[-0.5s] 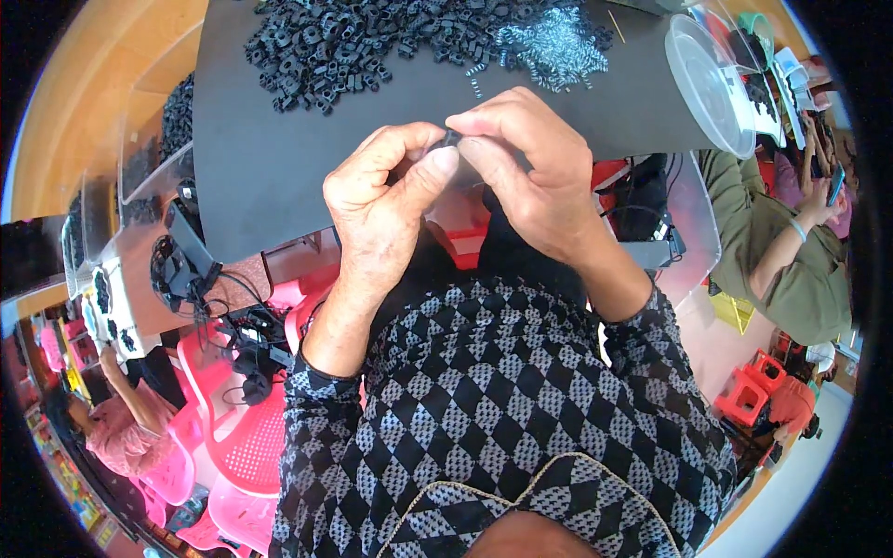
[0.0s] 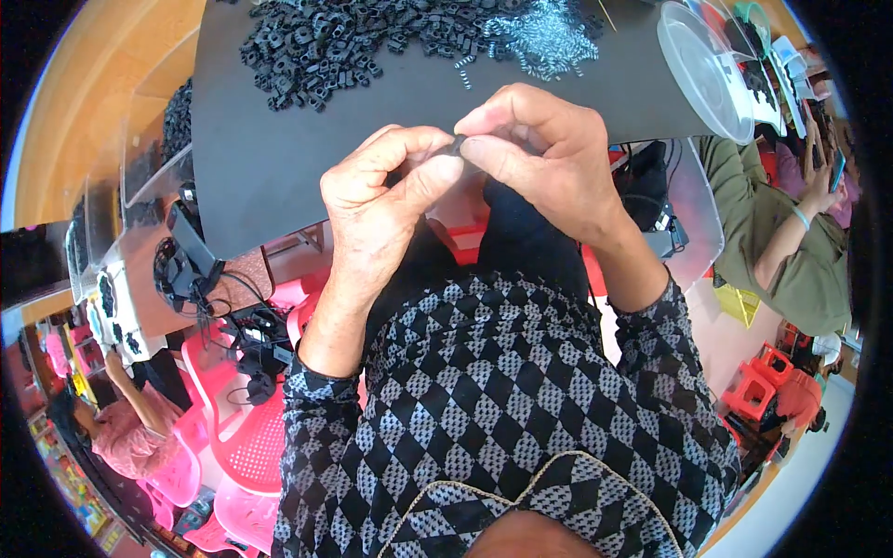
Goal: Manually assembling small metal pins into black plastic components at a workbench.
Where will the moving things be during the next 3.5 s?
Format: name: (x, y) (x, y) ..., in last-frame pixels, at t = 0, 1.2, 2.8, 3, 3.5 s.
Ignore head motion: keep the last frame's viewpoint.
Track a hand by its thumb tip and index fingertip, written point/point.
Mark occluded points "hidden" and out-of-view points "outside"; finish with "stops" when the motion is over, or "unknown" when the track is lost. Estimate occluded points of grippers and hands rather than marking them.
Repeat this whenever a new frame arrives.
small black plastic component: (452, 146) (465, 174) (470, 154) (460, 151) (462, 149)
left hand: (455, 166)/(445, 142) (476, 198)/(466, 173) (472, 170)/(468, 150) (468, 166)/(459, 143) (465, 163)/(459, 133)
right hand: (472, 144)/(475, 136) (492, 163)/(493, 155) (496, 151)/(502, 147) (486, 146)/(492, 140) (488, 142)/(481, 132)

